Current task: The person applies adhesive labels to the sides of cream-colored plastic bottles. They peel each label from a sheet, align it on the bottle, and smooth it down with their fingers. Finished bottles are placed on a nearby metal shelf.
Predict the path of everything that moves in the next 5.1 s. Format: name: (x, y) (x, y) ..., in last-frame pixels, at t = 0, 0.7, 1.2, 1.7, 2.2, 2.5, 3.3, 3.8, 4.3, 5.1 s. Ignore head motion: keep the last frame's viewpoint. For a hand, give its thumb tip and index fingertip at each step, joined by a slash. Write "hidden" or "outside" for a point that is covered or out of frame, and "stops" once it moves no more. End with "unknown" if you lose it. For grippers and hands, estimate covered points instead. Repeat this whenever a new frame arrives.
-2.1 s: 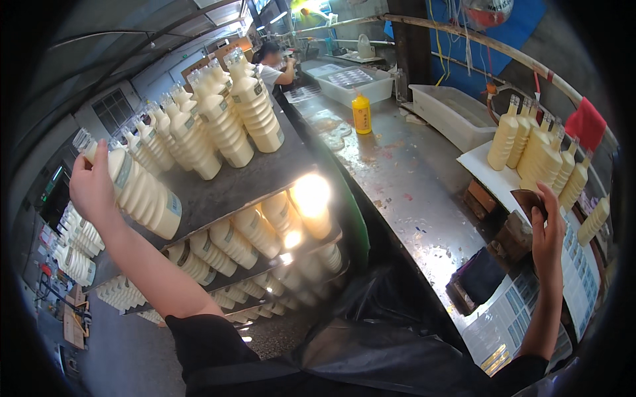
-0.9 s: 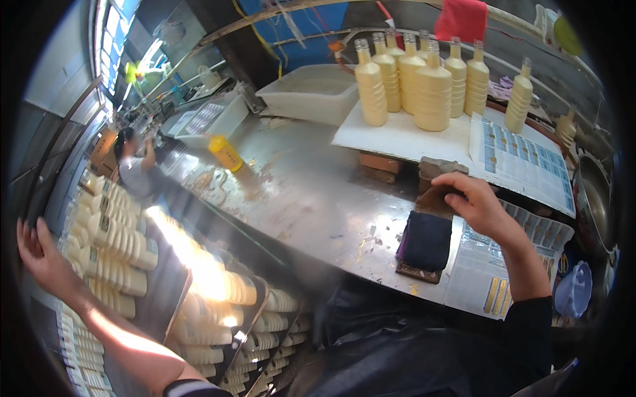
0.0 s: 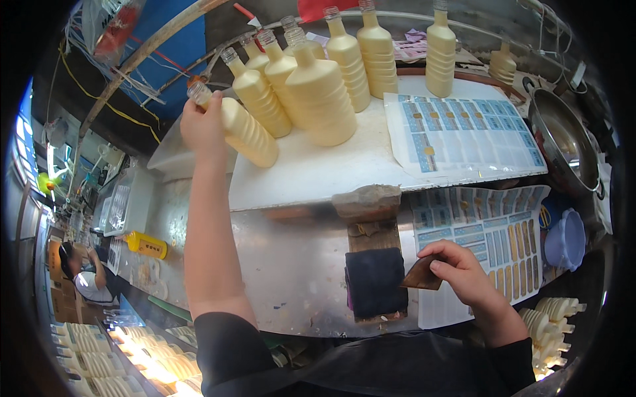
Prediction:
cream ribbed bottle: (244, 132) (376, 245) (374, 244) (373, 243) (360, 247) (360, 247) (372, 243) (366, 246) (370, 248) (379, 245)
flat brown scraper: (422, 275) (414, 304) (413, 312) (445, 309) hidden hidden hidden (466, 309) (466, 307) (467, 303)
narrow blue patterned label: hidden (471, 258) (471, 258) (471, 258) (471, 258) (471, 258) (471, 258) (469, 258) (457, 273) (443, 269)
left hand: (216, 94)/(206, 96) (359, 208)/(347, 181) (378, 271)/(341, 228) (374, 275)/(336, 236) (368, 282)/(332, 246) (366, 280)/(332, 245) (375, 281)/(340, 245) (372, 284)/(335, 251) (382, 282)/(359, 251) (386, 272)/(344, 231)
right hand: (431, 266)/(418, 259) (390, 274)/(393, 243) (398, 274)/(404, 245) (444, 275)/(441, 269) (481, 308)/(482, 301) (471, 322)/(476, 311) (468, 320)/(471, 309) (467, 279)/(468, 265) (446, 303)/(447, 290) (446, 269)/(442, 270)

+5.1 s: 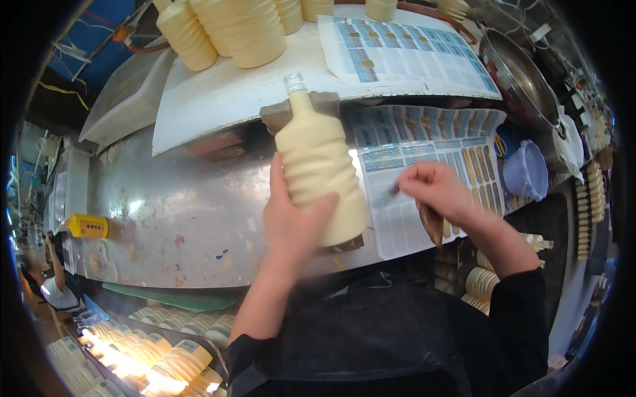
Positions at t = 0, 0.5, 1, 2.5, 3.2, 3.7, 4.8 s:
flat brown scraper: (431, 224) (383, 183) (377, 161) (371, 181) (367, 179) (366, 185) (365, 185)
narrow blue patterned label: (396, 188) (307, 150) (311, 144) (311, 144) (313, 144) (310, 145) (307, 146)
left hand: (330, 195)/(276, 157) (290, 151)/(276, 134) (285, 136)/(281, 134) (273, 143)/(280, 131) (282, 144)/(281, 130) (281, 148)/(278, 134) (273, 147)/(275, 136)
right hand: (400, 187)/(395, 190) (357, 159)/(342, 159) (355, 135)/(345, 135) (335, 130)/(328, 126) (334, 127)/(328, 124) (330, 133)/(322, 127) (329, 135)/(320, 128)

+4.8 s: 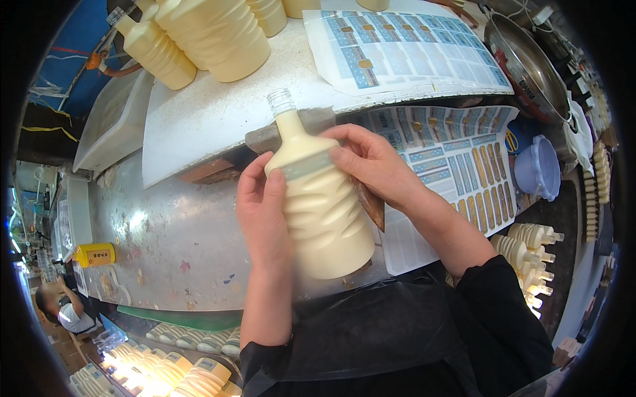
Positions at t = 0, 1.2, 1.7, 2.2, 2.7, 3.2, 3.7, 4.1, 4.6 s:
flat brown scraper: (372, 204) (375, 244) (369, 211) (367, 211) (385, 226) (374, 243) (385, 222) (386, 221) (379, 203)
narrow blue patterned label: (306, 166) (296, 170) (304, 167) (303, 167) (299, 169) (298, 169) (318, 161) (320, 158) (311, 162)
left hand: (269, 171)/(270, 156) (302, 205)/(284, 159) (276, 170)/(268, 154) unknown
right hand: (329, 152)/(319, 143) (358, 181)/(340, 154) (324, 154)/(329, 144) (323, 158)/(329, 144) (357, 167)/(343, 157) (360, 181)/(344, 157) (361, 172)/(343, 148) (363, 169)/(349, 147) (336, 146)/(331, 138)

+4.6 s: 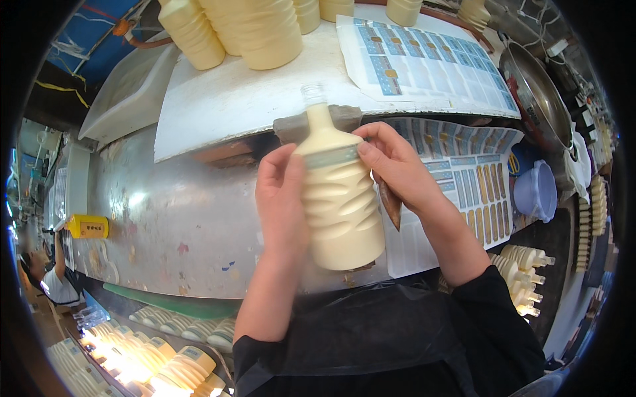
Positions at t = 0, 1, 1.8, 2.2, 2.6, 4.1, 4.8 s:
cream ribbed bottle: (338, 190) (335, 189) (336, 190) (338, 198) (336, 198) (333, 198) (322, 194)
flat brown scraper: (391, 203) (382, 136) (364, 113) (301, 110) (296, 112) (321, 112) (479, 128)
narrow blue patterned label: (331, 157) (329, 156) (328, 158) hidden hidden (307, 159) (302, 160)
left hand: (293, 157)/(294, 149) (275, 152)/(298, 143) (289, 157)/(300, 147) (298, 156)/(307, 147) (297, 154)/(309, 146) (297, 154)/(304, 146) (283, 201)/(282, 182)
right hand: (358, 145)/(351, 137) (388, 115)/(372, 107) (370, 108)/(369, 85) (320, 127)/(315, 95) (305, 134)/(300, 98) (332, 126)/(333, 102) (496, 101)/(494, 98)

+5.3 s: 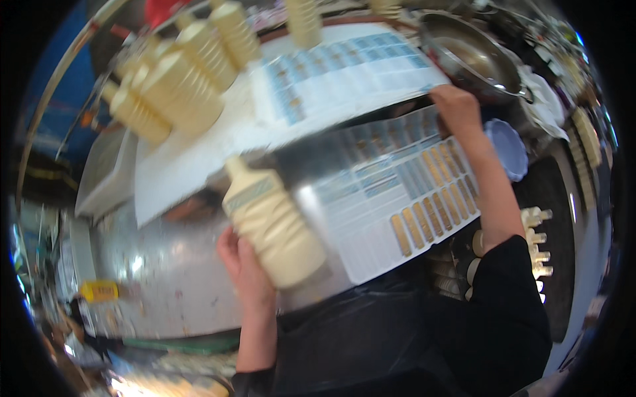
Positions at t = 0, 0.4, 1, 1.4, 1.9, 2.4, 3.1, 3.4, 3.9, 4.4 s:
flat brown scraper: (443, 127) (417, 178) (345, 284) (337, 280) (338, 281) (338, 280) (343, 275) (337, 280) (339, 271) (279, 262)
blue barcode label: (368, 156) (285, 264) (291, 258) stops
left hand: (242, 239)/(233, 224) (265, 261)/(248, 240) (277, 258)/(250, 238) (284, 262)/(247, 240) (286, 265)/(248, 240) (284, 264)/(248, 240) (277, 265)/(244, 239) (289, 266)/(247, 239) (292, 264)/(247, 240) (268, 263)/(250, 240)
right hand: (437, 98)/(434, 90) (315, 260)/(303, 260) (322, 267)/(318, 256) (302, 254)/(311, 212) (304, 256)/(309, 212) (303, 252)/(308, 211) (304, 249)/(308, 211) (302, 250)/(307, 211) (307, 238)/(310, 211) (298, 274)/(289, 269)

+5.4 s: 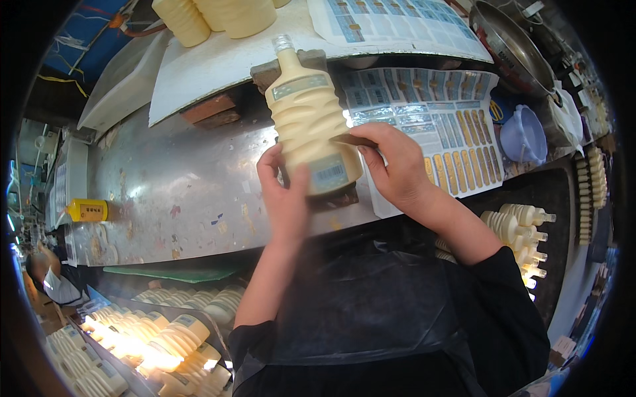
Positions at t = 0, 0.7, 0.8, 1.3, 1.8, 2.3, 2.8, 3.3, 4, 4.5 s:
cream ribbed bottle: (311, 125) (310, 124) (309, 123) (301, 127) (297, 129) (307, 124) (308, 120) (309, 123) stops
flat brown scraper: (354, 141) (309, 180) (303, 207) (339, 193) (370, 181) (396, 170) (378, 104) (389, 88) (374, 112) (369, 109)
blue barcode label: (327, 174) (321, 163) (324, 169) (317, 171) (314, 173) hidden hidden hidden hidden hidden
blue label with gold emblem: (350, 28) (350, 28) (350, 28) (350, 28) (350, 28) (350, 28) (349, 28) (352, 39) (295, 83) (303, 87)
left hand: (304, 166)/(280, 147) (269, 171)/(278, 150) (263, 172)/(273, 153) (315, 191)/(282, 159) (308, 186)/(275, 162) (325, 182)/(297, 153) (335, 194)/(323, 158) (304, 133)/(266, 109) (311, 134)/(269, 108) (279, 95)/(267, 96)
right hand: (362, 144)/(355, 134) (323, 214)/(323, 205) (328, 218)/(322, 212) (343, 193)/(326, 179) (345, 201)/(343, 195) (383, 136)/(371, 150) (366, 63)/(356, 50) (368, 51)/(365, 51) (350, 87)/(339, 80) (349, 86)/(341, 83)

